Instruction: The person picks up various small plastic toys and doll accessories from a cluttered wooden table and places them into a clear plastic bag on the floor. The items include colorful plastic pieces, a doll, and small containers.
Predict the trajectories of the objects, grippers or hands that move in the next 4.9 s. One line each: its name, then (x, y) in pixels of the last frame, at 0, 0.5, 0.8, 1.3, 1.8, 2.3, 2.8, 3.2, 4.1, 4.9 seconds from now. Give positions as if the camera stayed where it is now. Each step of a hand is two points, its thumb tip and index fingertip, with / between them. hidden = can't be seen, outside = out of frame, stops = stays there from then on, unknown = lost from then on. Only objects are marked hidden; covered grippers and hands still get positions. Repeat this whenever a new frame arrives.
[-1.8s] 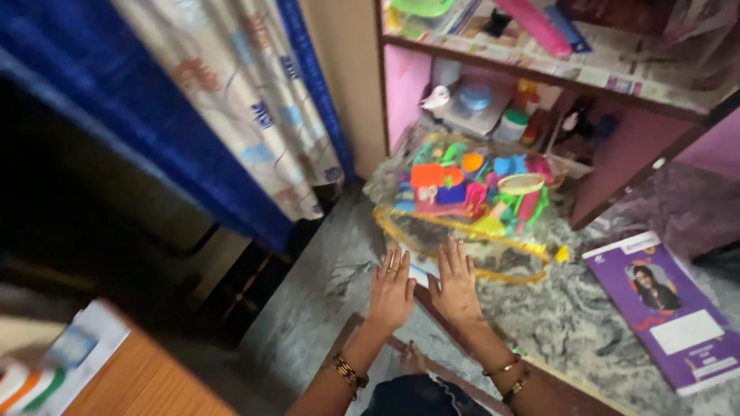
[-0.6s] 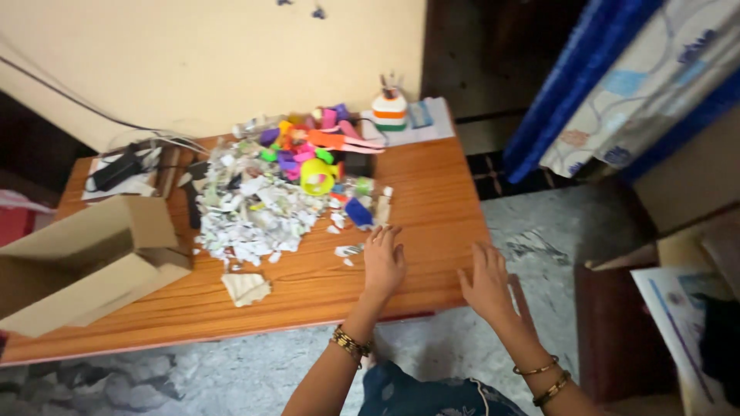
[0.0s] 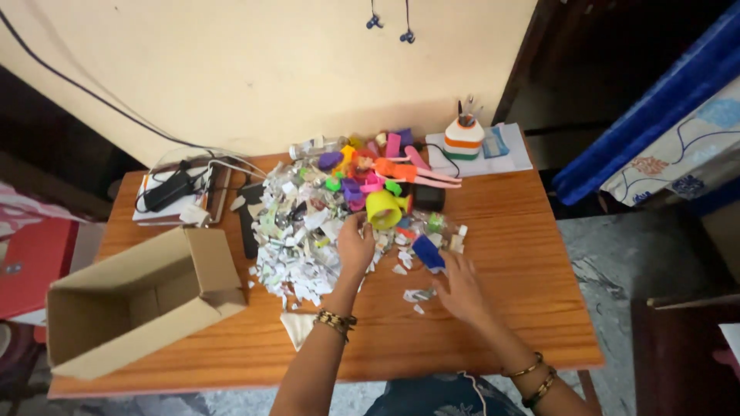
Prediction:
yellow toy watering can: (383, 209) (383, 209) (383, 209) (386, 194) (389, 204) (387, 224) (384, 229) (365, 209) (338, 195) (407, 199)
pink plastic toy piece: (371, 185) (371, 185) (377, 160) (359, 190) (345, 213) (357, 223) (346, 215) (336, 207) (343, 222) (409, 232)
pink toy hairbrush: hidden hidden hidden hidden (378, 240) (383, 237) (390, 234) (395, 231) (378, 230) (455, 233)
small pink and white toy: hidden hidden hidden hidden hidden hidden hidden (402, 241) hidden (483, 267)
dark blue toy piece: (428, 252) (430, 223) stops
left hand: (368, 226)/(364, 216) (371, 180)/(375, 165) (371, 182)/(372, 173) (358, 213)/(355, 210) (351, 220)/(341, 211) (383, 242)/(363, 216) (393, 253)/(375, 216) (369, 234)/(352, 202) (313, 211)/(339, 201) (377, 206)/(404, 204)
right hand: (436, 280)/(443, 250) (435, 257)/(442, 234) (428, 257)/(435, 237) (393, 208)/(389, 214) (398, 213)/(395, 212) (414, 228)/(401, 223) (408, 227)/(393, 221) (403, 226)/(400, 224) (382, 242)/(389, 241) (476, 246)/(473, 246)

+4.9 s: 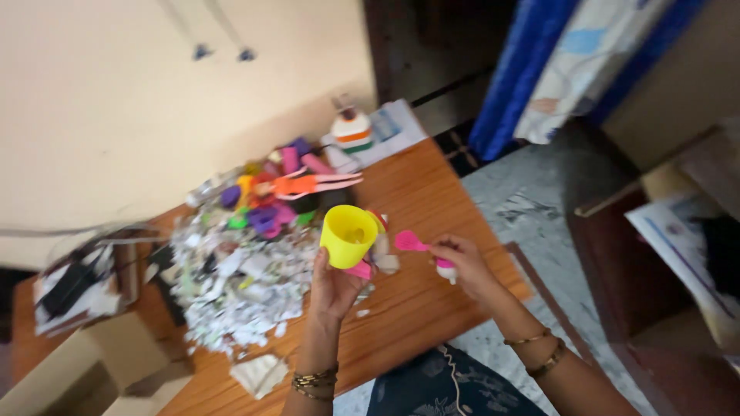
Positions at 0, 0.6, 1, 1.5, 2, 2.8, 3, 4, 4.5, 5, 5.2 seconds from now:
yellow toy watering can: (348, 235) (606, 286) outside outside outside outside outside outside stops
pink plastic toy piece: (358, 270) (567, 309) (723, 339) outside outside outside outside hidden hidden hidden hidden
pink toy hairbrush: (410, 243) (614, 339) outside outside outside hidden hidden hidden hidden hidden hidden
small pink and white toy: (446, 268) (651, 348) outside outside outside hidden hidden outside outside outside outside
left hand: (321, 249)/(349, 235) (589, 282)/(608, 291) (713, 325)/(730, 309) outside outside outside outside outside outside outside outside
right hand: (433, 249)/(431, 250) (647, 355)/(652, 350) outside outside outside outside outside outside outside outside outside

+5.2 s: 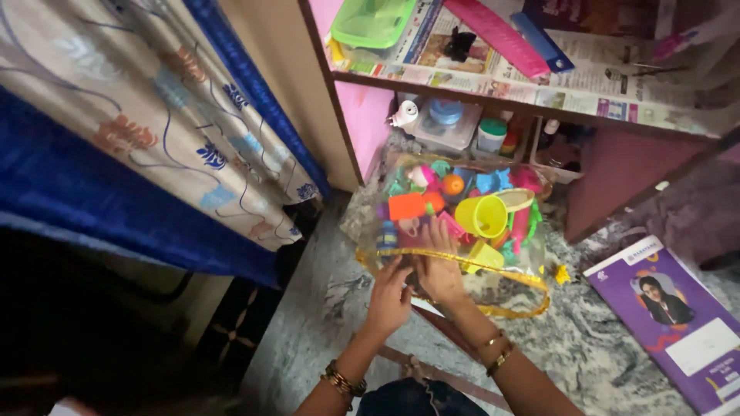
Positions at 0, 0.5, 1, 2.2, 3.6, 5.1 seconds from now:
left hand: (409, 287)/(409, 266) (391, 389)/(373, 360) outside outside outside outside
right hand: (417, 256)/(423, 226) (433, 361)/(448, 328) (458, 329)/(467, 301) outside outside outside

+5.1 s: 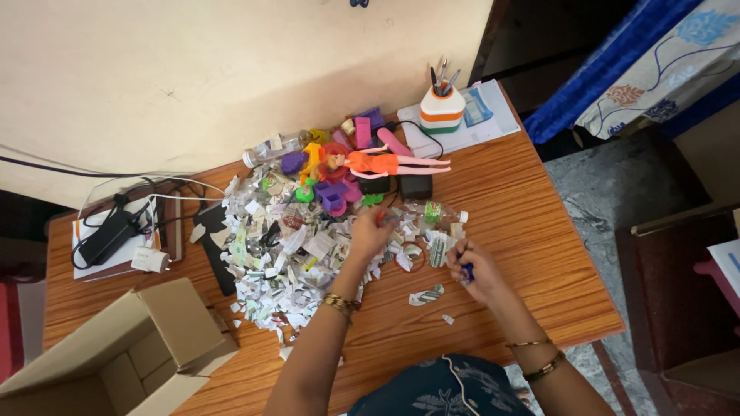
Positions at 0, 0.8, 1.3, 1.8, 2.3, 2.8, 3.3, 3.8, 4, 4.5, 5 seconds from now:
dark blue toy piece: (467, 272) (458, 280) (458, 285) (451, 286) (460, 291) (485, 290) (640, 364) outside hidden hidden hidden
small orange and blue toy: (382, 215) (378, 216) (375, 216) (336, 220) (369, 235) (403, 251) (557, 322) outside outside outside outside
purple toy chair: (330, 196) (330, 196) (330, 196) (340, 190) (342, 190) (438, 236) (595, 330) outside outside outside outside
left hand: (395, 223)/(389, 216) (399, 227)/(391, 223) (387, 218)/(381, 217) (347, 196)/(341, 211) (346, 208)/(341, 210) (414, 231)/(415, 241) (583, 315)/(579, 324) outside outside outside outside
right hand: (459, 261)/(462, 252) (446, 269)/(448, 261) (445, 271)/(447, 264) (439, 274)/(440, 267) (447, 278)/(449, 270) (473, 262)/(463, 258) (617, 355)/(609, 344) outside outside outside outside

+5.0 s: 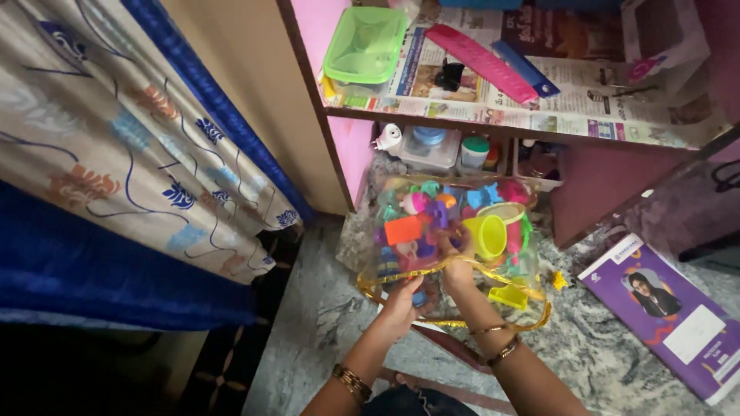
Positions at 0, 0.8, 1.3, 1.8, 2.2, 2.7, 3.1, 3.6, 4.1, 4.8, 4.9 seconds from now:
left hand: (420, 276)/(425, 274) (436, 243)/(424, 225) (438, 220)/(434, 203) (431, 258)/(428, 223) (383, 344)/(388, 318) outside outside outside outside outside outside
right hand: (440, 235)/(450, 223) (453, 221)/(461, 204) (445, 242)/(446, 226) (436, 254)/(438, 225) (433, 330)/(427, 298) outside outside outside outside outside outside

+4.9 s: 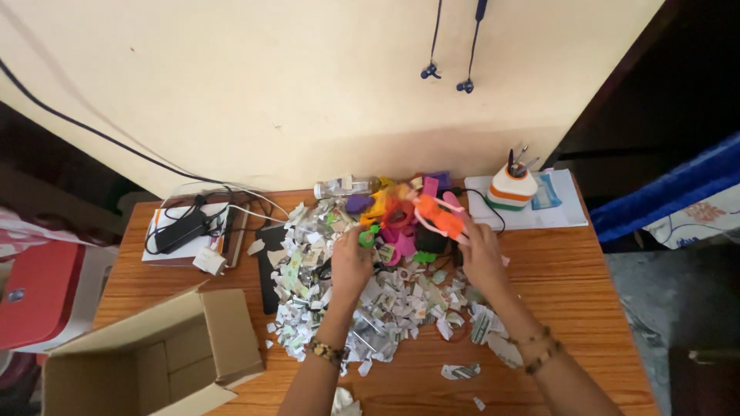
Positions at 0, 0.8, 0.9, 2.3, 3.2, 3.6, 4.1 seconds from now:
doll in orange dress: (441, 217) (476, 269) (473, 274) (711, 383) outside outside outside
small green toy: (368, 237) (350, 220) (357, 219) (542, 315) outside outside outside
red plastic ring: (398, 214) (398, 214) (398, 214) (574, 332) outside outside outside
left hand: (368, 248)/(365, 227) (364, 217)/(360, 210) (368, 215)/(367, 209) (559, 325)/(557, 308) outside outside outside
right hand: (464, 247)/(464, 217) (463, 298)/(463, 300) (461, 300)/(461, 303) (640, 412)/(676, 392) outside outside outside

